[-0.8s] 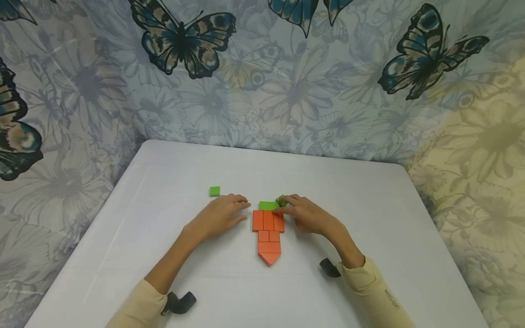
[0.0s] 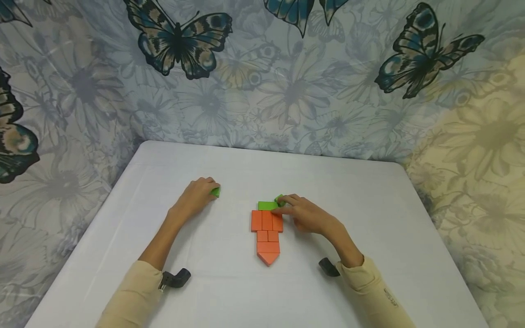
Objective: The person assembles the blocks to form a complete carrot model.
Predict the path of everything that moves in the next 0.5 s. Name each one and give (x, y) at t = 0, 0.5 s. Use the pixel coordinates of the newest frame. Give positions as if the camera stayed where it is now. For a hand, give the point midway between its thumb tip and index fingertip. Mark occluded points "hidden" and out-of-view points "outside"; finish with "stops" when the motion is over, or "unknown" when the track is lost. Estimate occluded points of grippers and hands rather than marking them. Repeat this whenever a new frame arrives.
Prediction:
small green square block: (215, 192) (246, 196)
left hand: (225, 194) (254, 199)

